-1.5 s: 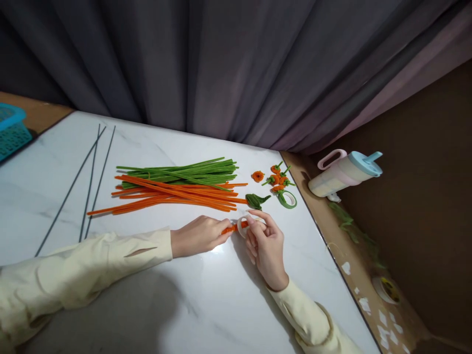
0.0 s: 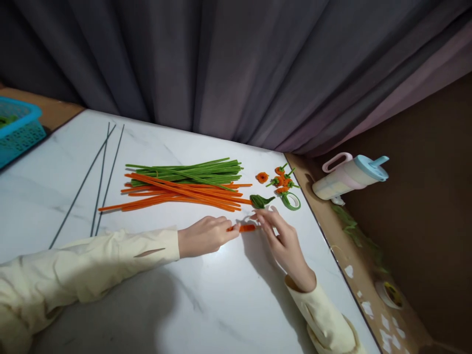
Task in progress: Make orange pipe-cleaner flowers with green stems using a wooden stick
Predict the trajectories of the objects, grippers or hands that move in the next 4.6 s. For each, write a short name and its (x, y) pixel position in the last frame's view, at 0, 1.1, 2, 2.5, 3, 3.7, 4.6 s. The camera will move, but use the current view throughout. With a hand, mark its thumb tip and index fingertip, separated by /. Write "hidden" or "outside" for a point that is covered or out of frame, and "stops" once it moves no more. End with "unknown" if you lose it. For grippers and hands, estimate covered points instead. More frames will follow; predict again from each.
white tape roll: (251, 220) (263, 242) (256, 236) (248, 238) (253, 228) (256, 234) (254, 232)
wooden stick wrapped with orange pipe cleaner: (240, 228) (238, 235) stops
left hand: (223, 231)/(235, 231) (235, 265)/(238, 234) (236, 267)/(235, 238) (231, 266)/(238, 238) (235, 268)/(236, 240) stops
right hand: (259, 220)/(251, 215) (241, 255)/(237, 232) (241, 248)/(237, 216) (238, 261)/(223, 223) (248, 253)/(244, 209) (246, 250)/(239, 214) (247, 238)/(248, 211)

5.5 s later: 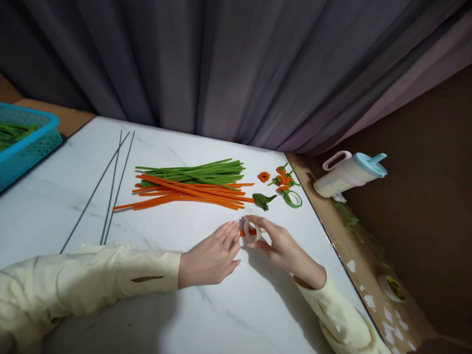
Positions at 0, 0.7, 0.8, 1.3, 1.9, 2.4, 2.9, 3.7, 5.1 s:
white tape roll: (251, 231) (260, 233) (262, 223) (250, 233) (355, 233) (338, 225) stops
wooden stick wrapped with orange pipe cleaner: (242, 233) (245, 233) (244, 232) (241, 233) (247, 231) (250, 232) (254, 205) (255, 192) (245, 216)
left hand: (241, 262)/(242, 236) (240, 263)/(240, 238) (240, 262)/(240, 238) (240, 262)/(239, 239) (238, 259)/(242, 237) (220, 242)/(242, 235) (239, 206)/(239, 210) (241, 187)/(245, 186) (240, 213)/(243, 228)
right hand: (253, 240)/(246, 223) (258, 242)/(255, 223) (258, 236)/(256, 219) (260, 244)/(245, 234) (351, 234)/(349, 220) (259, 234)/(259, 228) (277, 212)/(267, 205) (283, 199)/(269, 196) (249, 226)/(242, 227)

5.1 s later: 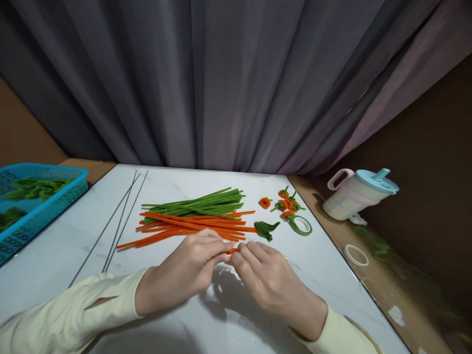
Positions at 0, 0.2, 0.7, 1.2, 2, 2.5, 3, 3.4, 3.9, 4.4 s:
wooden stick wrapped with orange pipe cleaner: (232, 252) (233, 249) (235, 243) (235, 243) (238, 246) (240, 251) (236, 252) (240, 253) (232, 287) (228, 299)
left hand: (225, 249)/(231, 266) (229, 248)/(235, 262) (232, 246)/(237, 253) (233, 245)/(241, 251) (232, 250)/(246, 246) (231, 252)/(247, 251) (228, 256)/(247, 244) (226, 257)/(240, 260) (228, 287)/(222, 296) (228, 300)/(219, 311)
right hand: (235, 263)/(230, 265) (239, 257)/(234, 260) (246, 250)/(248, 261) (248, 248)/(250, 262) (251, 247)/(252, 267) (250, 249)/(246, 262) (256, 261)/(246, 262) (253, 260)/(245, 257) (238, 295)/(237, 283) (230, 309)/(222, 291)

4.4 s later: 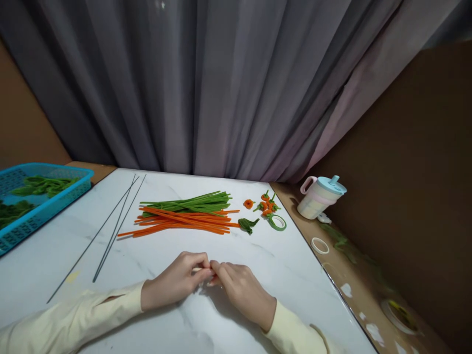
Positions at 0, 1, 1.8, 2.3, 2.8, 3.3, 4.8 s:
wooden stick wrapped with orange pipe cleaner: (212, 272) (206, 255) stops
orange pipe-cleaner flower with green stem: (249, 204) (247, 205) (225, 217) (227, 215) (226, 220) (225, 219) (227, 222)
left hand: (212, 269)/(205, 278) (202, 271)/(192, 255) (228, 203)/(230, 216) (227, 204)/(229, 217) (230, 217)/(227, 225) (231, 210)/(225, 224) (231, 220)/(226, 229)
right hand: (214, 278)/(208, 265) (251, 205)/(245, 203) (221, 228)/(216, 206) (225, 223)/(227, 207) (233, 222)/(226, 211) (230, 216)/(234, 219) (236, 221)/(237, 232)

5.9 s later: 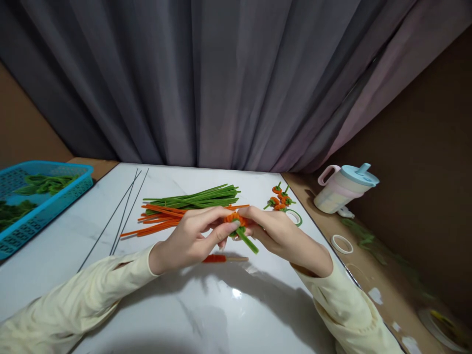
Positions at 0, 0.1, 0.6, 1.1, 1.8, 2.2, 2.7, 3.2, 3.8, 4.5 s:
orange pipe-cleaner flower with green stem: (237, 223) (236, 224) (236, 222) (231, 212) (233, 220) (233, 218) (232, 216) (233, 217) (232, 218) (226, 221)
left hand: (236, 224)/(237, 229) (235, 226)/(238, 229) (234, 226)/(242, 222) (234, 221)/(238, 200) (228, 228)/(231, 207) (230, 228)/(232, 208) (224, 224)/(237, 207) (227, 227)/(239, 203) (225, 230)/(231, 210) (228, 206)/(225, 209)
right hand: (241, 225)/(239, 230) (243, 226)/(240, 230) (252, 220)/(242, 227) (254, 215)/(238, 212) (240, 233)/(234, 208) (245, 224)/(241, 209) (244, 222)/(238, 208) (245, 220)/(245, 206) (242, 228)/(240, 215) (246, 231)/(223, 221)

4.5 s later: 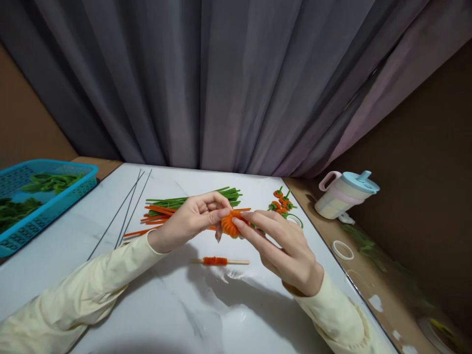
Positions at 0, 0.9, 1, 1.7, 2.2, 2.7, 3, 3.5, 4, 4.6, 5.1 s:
orange pipe-cleaner flower with green stem: (232, 224) (234, 220) (234, 220) (238, 216) (235, 216) (233, 217) (234, 217) (234, 216) (238, 215) (233, 220) (232, 231)
left hand: (235, 210)/(230, 213) (232, 207)/(230, 208) (234, 209)/(231, 210) (234, 205)/(231, 213) (234, 219)/(233, 220) (227, 214)/(226, 229) (228, 218)/(228, 233) (227, 213)/(221, 228) (234, 210)/(234, 222) (226, 225)/(242, 207) (227, 237)/(243, 218)
right hand: (252, 235)/(231, 224) (236, 232)/(234, 213) (241, 229)/(234, 216) (247, 218)/(239, 215) (240, 217)/(235, 220) (237, 215)/(242, 234) (238, 219)/(241, 238) (241, 217)/(238, 233) (243, 217)/(238, 225) (241, 228)/(240, 221) (249, 234)/(235, 237)

